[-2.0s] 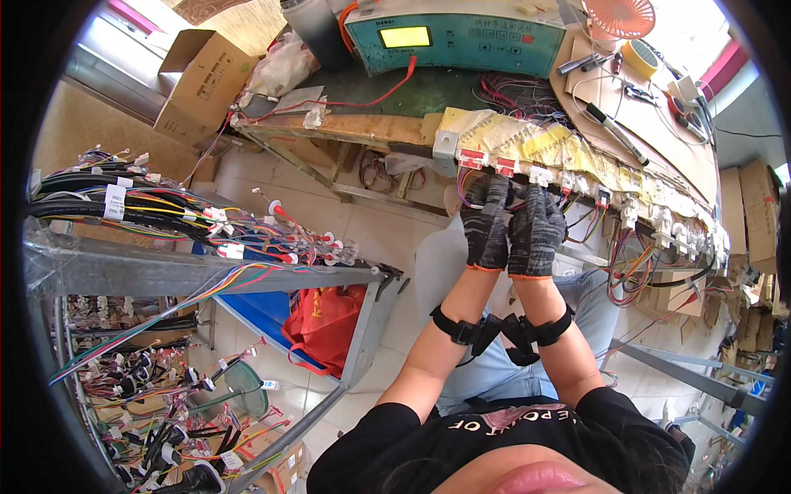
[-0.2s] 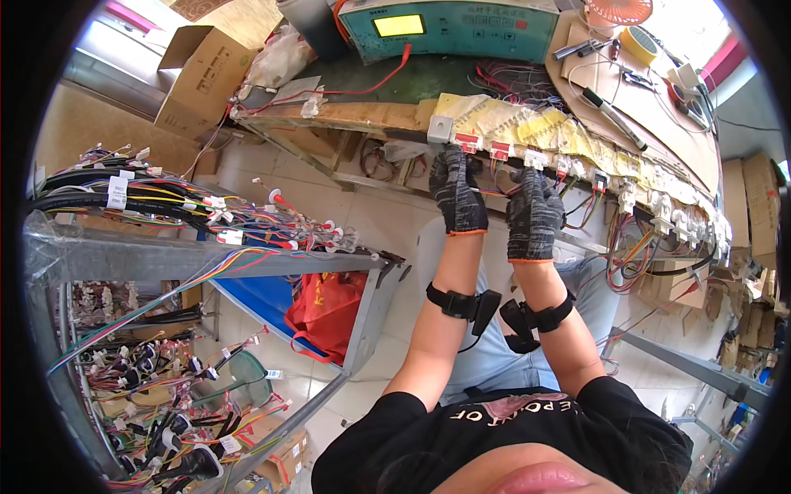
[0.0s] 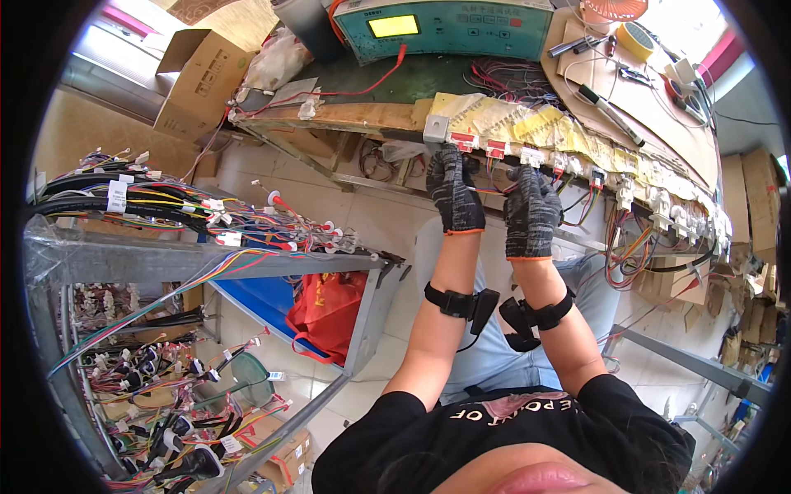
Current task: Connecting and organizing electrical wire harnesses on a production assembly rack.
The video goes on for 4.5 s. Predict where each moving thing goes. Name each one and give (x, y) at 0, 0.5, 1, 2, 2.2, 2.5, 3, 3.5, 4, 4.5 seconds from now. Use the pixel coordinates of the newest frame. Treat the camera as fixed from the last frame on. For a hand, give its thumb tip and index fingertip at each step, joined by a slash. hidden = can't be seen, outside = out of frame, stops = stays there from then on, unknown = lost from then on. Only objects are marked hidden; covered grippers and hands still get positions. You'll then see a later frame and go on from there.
left hand: (448, 149)/(452, 143) (448, 151)/(451, 142) (479, 172)/(494, 168) (494, 169)/(500, 166) (490, 165)/(500, 167) (493, 162)/(499, 166) (493, 161)/(498, 163) (483, 158)/(487, 161) (478, 156)/(466, 136) (467, 155)/(460, 141)
right hand: (517, 186)/(515, 173) (514, 193)/(514, 173) (522, 170)/(509, 176) (527, 170)/(510, 173) (526, 171)/(511, 174) (523, 171)/(509, 173) (518, 176)/(508, 168) (536, 215)/(534, 200) (708, 271)/(710, 270) (703, 255)/(704, 249)

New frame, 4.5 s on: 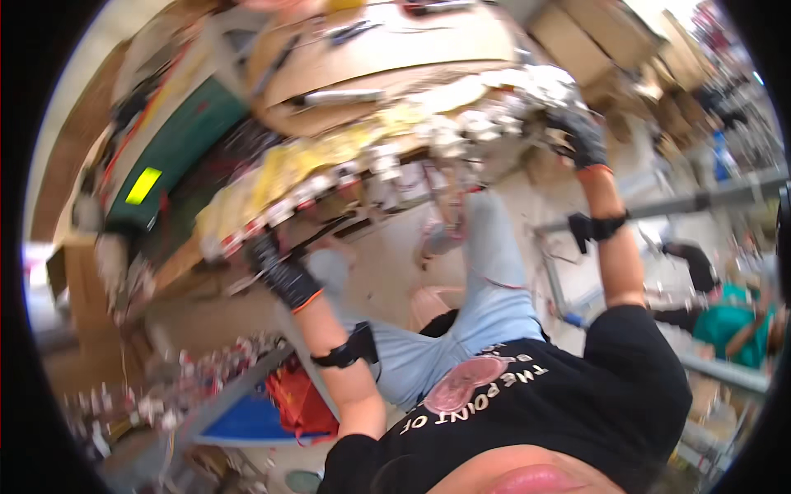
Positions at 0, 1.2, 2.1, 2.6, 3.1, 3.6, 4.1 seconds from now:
left hand: (257, 234)/(248, 225) (291, 223)/(290, 212) (293, 227)/(288, 219) (296, 225)/(295, 218) (299, 236)/(297, 229) (280, 240)/(268, 225) (281, 273)/(273, 260)
right hand: (556, 120)/(553, 113) (571, 102)/(566, 108) (570, 100)/(566, 108) (570, 99)/(564, 106) (573, 104)/(565, 105) (563, 110)/(555, 113) (555, 133)/(548, 125)

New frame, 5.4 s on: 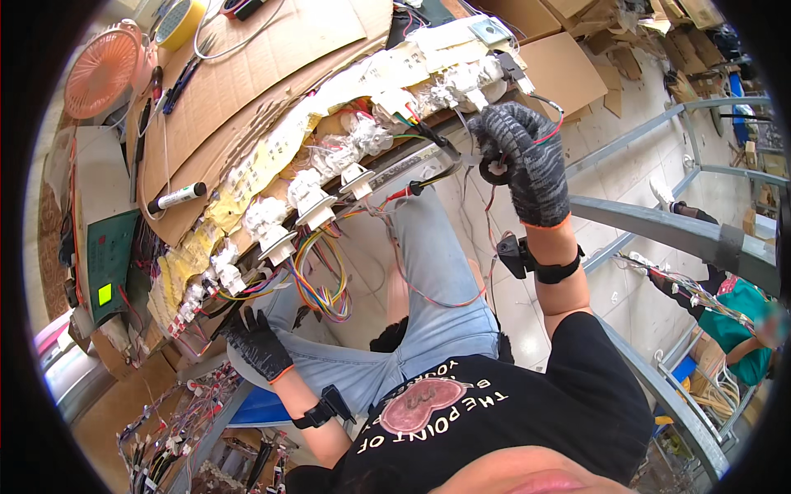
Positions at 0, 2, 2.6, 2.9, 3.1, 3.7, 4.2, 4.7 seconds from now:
multicolored wire harness with white connectors: (309, 266) (332, 249) (337, 240) (286, 301) (284, 298) (261, 325) (268, 330) (264, 337)
left hand: (232, 330)/(229, 314) (196, 326)/(197, 316) (193, 317)/(196, 310) (193, 317)/(192, 309) (204, 316)/(205, 305) (217, 327)/(204, 328) (229, 331)/(219, 328) (225, 334)/(212, 331)
right hand: (495, 116)/(478, 130) (555, 71)/(541, 62) (556, 67)/(541, 55) (509, 207)/(549, 182) (319, 335)/(297, 326) (240, 339)/(232, 321) (226, 332)/(208, 314) (223, 335)/(213, 328)

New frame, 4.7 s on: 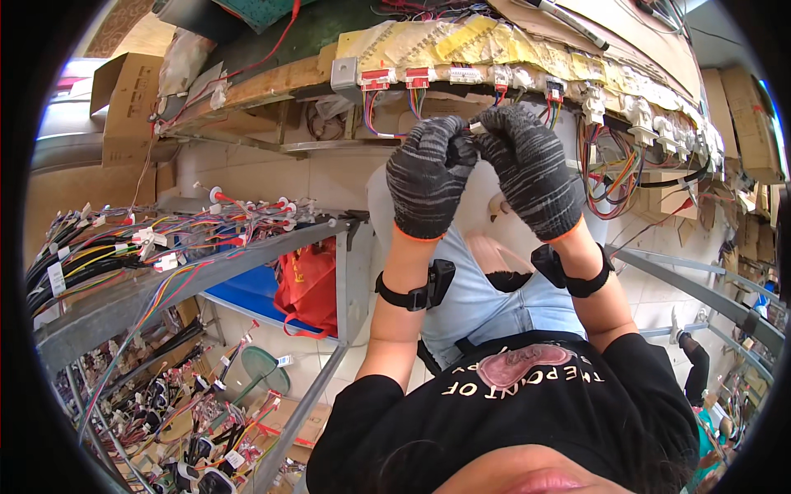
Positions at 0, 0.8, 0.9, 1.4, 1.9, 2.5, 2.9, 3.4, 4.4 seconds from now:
left hand: (461, 141)/(457, 123) (459, 135)/(458, 129) (459, 138)/(457, 131) (459, 141)/(459, 125) (467, 138)/(466, 127) (464, 118)/(465, 113) (465, 125)/(465, 124) stops
right hand: (486, 137)/(482, 120) (480, 125)/(470, 124) (477, 126)/(468, 122) (488, 125)/(475, 117) (485, 126)/(476, 116) (487, 120)/(484, 106) (488, 117)/(479, 107) (491, 121)/(485, 108) (487, 112)/(472, 106)

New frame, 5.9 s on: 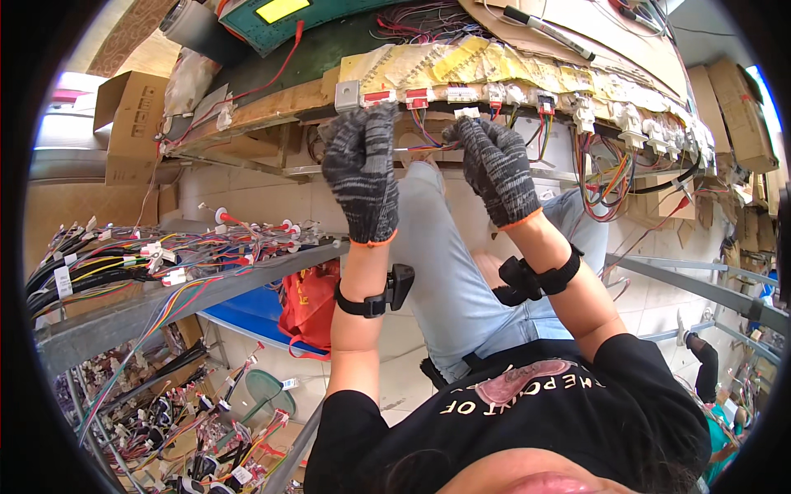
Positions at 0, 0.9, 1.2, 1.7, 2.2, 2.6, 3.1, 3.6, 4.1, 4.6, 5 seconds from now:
left hand: (381, 122)/(385, 113) (408, 136)/(421, 119) (410, 121)/(422, 113) (416, 124)/(427, 115) (429, 130)/(435, 117) (419, 125)/(436, 115) (410, 130)/(420, 119) (421, 118)/(431, 119) stops

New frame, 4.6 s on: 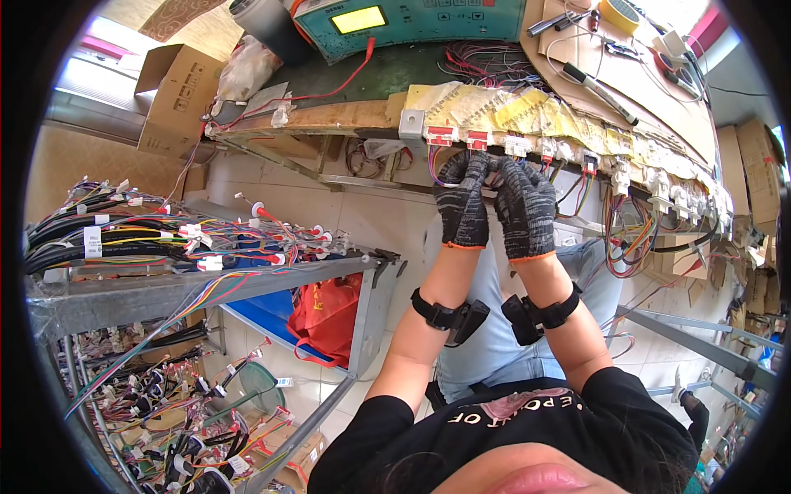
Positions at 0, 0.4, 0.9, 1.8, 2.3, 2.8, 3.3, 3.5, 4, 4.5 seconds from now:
multicolored wire harness with white connectors: (614, 231) (613, 232) (612, 230) (611, 230) (612, 232) (618, 232) (634, 217) (634, 217) (612, 232) (646, 236)
white marker pen with black cap: (601, 93) (601, 93) (601, 93) (601, 93) (601, 93) (601, 93) (595, 92) (643, 172) (631, 142) (611, 120)
left hand: (478, 158)/(485, 159) (477, 158)/(485, 158) (431, 157)/(432, 150) (432, 150)/(436, 147) (433, 152)/(439, 145) (404, 167)/(376, 164) (574, 81)/(572, 68) (605, 181)/(600, 160) (560, 207)/(556, 197) (594, 120)/(583, 95)
right hand: (501, 168)/(494, 165) (500, 171)/(494, 168) (509, 165)/(501, 166) (506, 172)/(500, 168) (512, 166)/(502, 167) (517, 168)/(502, 173) (634, 223)/(602, 228) (642, 163)/(623, 175) (602, 144)/(608, 151) (592, 202)/(583, 192)

